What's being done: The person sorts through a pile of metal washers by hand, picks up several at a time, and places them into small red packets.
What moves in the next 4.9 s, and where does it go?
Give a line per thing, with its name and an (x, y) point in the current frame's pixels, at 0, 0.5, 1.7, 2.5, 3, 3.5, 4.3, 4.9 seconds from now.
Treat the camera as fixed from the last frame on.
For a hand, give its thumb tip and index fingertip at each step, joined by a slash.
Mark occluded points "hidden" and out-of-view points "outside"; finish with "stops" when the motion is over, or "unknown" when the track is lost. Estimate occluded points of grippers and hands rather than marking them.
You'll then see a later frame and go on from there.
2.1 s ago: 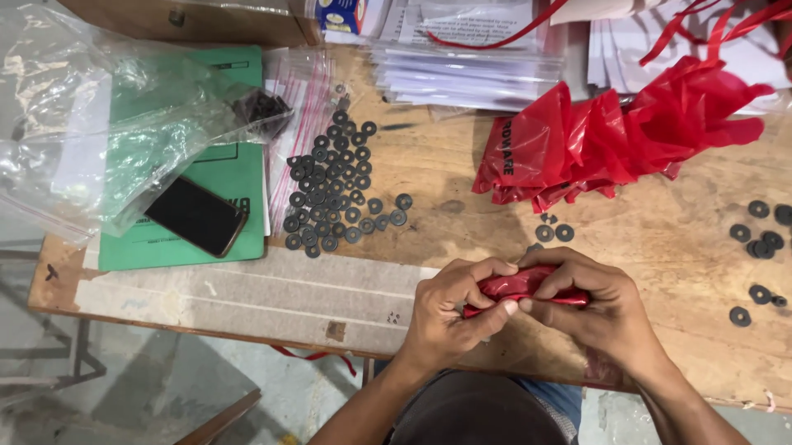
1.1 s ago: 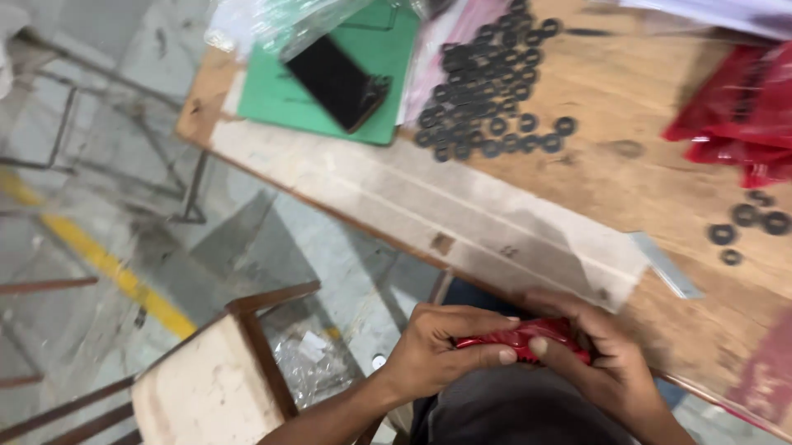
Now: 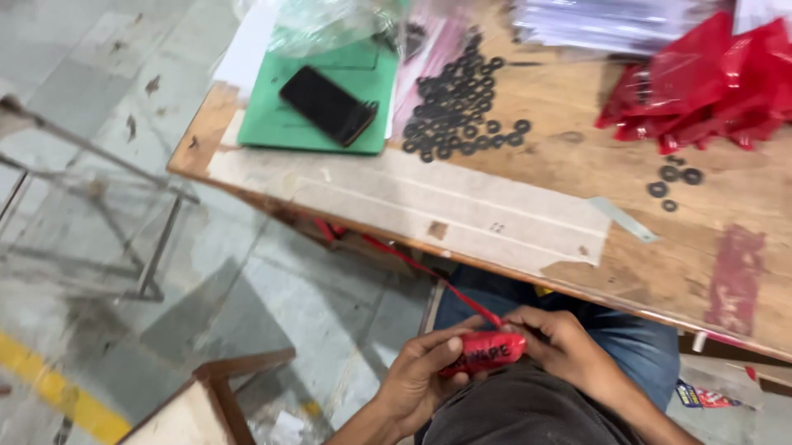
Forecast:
rolled red hardware packet: (483, 352) (515, 298) (499, 296) (500, 298) (530, 262) (559, 227) (526, 211) (529, 207)
long red ribbon: (427, 272) (551, 323) (452, 258) (436, 248) (429, 233) (436, 213) (425, 263) (427, 259)
left hand: (455, 341)/(473, 328) (492, 292)/(502, 280) (478, 285)/(483, 273) (505, 288)/(508, 274) (528, 234)/(538, 217) (566, 197)/(587, 186) (528, 220)/(527, 208) (529, 218)/(528, 204)
right hand: (504, 334)/(502, 329) (618, 397)/(599, 372) (532, 349)/(507, 330) (549, 310)/(530, 300) (573, 276)/(545, 251) (544, 261)/(533, 238) (561, 229)/(553, 210) (563, 187)/(561, 188)

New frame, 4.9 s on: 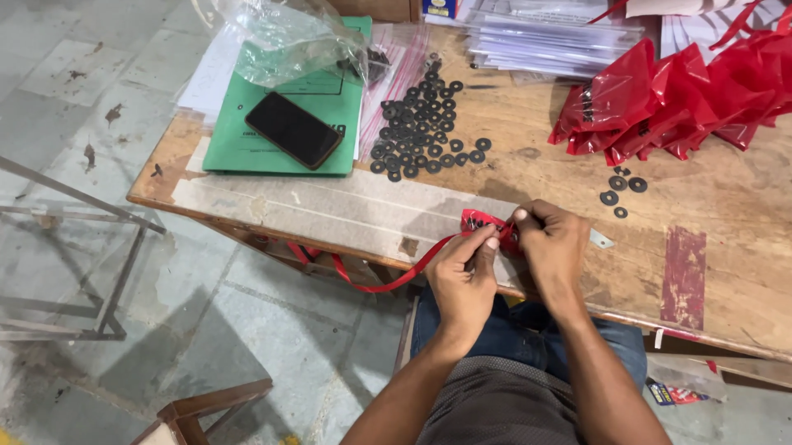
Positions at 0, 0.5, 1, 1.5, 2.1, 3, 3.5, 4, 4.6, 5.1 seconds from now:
rolled red hardware packet: (493, 230) (495, 230) (495, 230) (494, 233) (495, 239) (498, 243) (506, 250) (545, 270) (520, 219) (521, 203)
long red ribbon: (398, 282) (400, 275) (400, 278) (403, 264) (399, 277) (400, 284) (397, 285) (416, 287) (409, 272) (414, 263)
left hand: (493, 239)/(491, 226) (497, 242)/(495, 241) (494, 234)/(491, 231) (492, 244)/(487, 233) (501, 253)/(498, 251) (493, 250)/(490, 257) (494, 261)/(496, 280) (530, 292)/(539, 300) (493, 210)/(510, 211) (496, 179)/(503, 185)
right hand: (523, 211)/(521, 212) (526, 206)/(521, 205) (520, 198)/(515, 196) (516, 200)/(511, 204) (497, 207)/(497, 220) (503, 199)/(509, 212) (519, 204)/(531, 216) (562, 232)/(559, 225) (517, 217)/(507, 217) (519, 223)/(517, 227)

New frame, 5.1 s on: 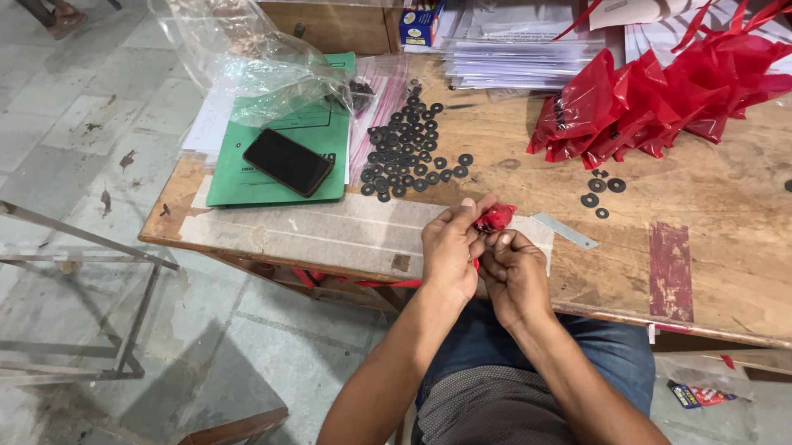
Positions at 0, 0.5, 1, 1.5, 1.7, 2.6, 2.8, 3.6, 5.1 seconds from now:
rolled red hardware packet: (494, 219) (489, 229) (500, 226) (494, 226) (495, 226) (474, 231) (467, 235) (458, 233) (455, 230)
long red ribbon: (398, 283) (375, 284) (361, 287) (386, 287) (387, 288) (377, 293) (372, 296) (368, 299) (360, 292)
left hand: (467, 198)/(475, 203) (498, 199)/(502, 206) (490, 202)/(493, 211) (494, 218)/(494, 215) (491, 221)/(492, 217) (478, 227)/(471, 223) (469, 233)/(462, 226) (460, 242)/(456, 234) (446, 230)/(448, 233)
right hand: (495, 238)/(493, 242) (505, 248)/(496, 225) (523, 214)/(508, 202) (509, 196)/(508, 208) (510, 200)/(510, 212) (484, 222)/(474, 212) (476, 221)/(469, 215) (461, 225)/(452, 218) (466, 226)/(468, 224)

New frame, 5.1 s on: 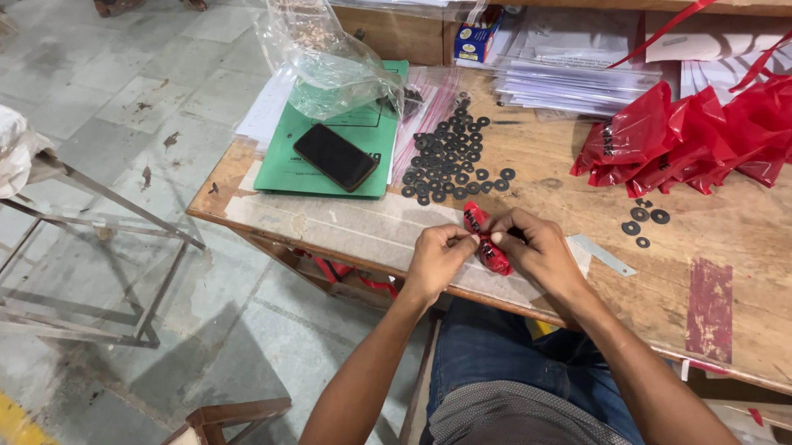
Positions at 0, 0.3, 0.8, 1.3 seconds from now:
rolled red hardware packet: (485, 239) (495, 247) stops
left hand: (476, 238)/(477, 241) (486, 246)/(487, 249) stops
right hand: (497, 235)/(499, 234) (502, 233)/(504, 229) (506, 243)/(509, 237) (515, 244)/(512, 243)

